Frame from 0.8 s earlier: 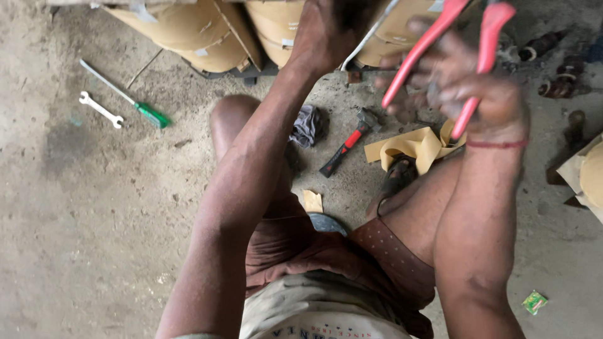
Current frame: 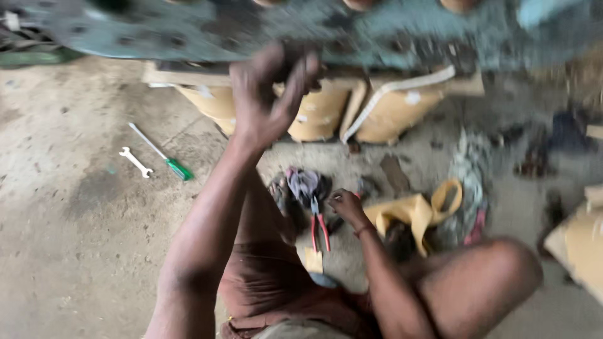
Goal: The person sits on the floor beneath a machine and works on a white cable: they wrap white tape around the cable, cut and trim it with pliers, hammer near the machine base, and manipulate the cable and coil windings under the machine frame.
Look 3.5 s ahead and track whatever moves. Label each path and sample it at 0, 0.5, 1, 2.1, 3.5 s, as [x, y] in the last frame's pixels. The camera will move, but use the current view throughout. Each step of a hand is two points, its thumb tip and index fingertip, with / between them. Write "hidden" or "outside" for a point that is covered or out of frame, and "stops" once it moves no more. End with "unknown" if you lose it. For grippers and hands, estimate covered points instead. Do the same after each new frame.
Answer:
right hand: [321, 198]/[327, 192] [439, 4]/outside [401, 10]/[407, 3] outside [441, 53]/[435, 59]

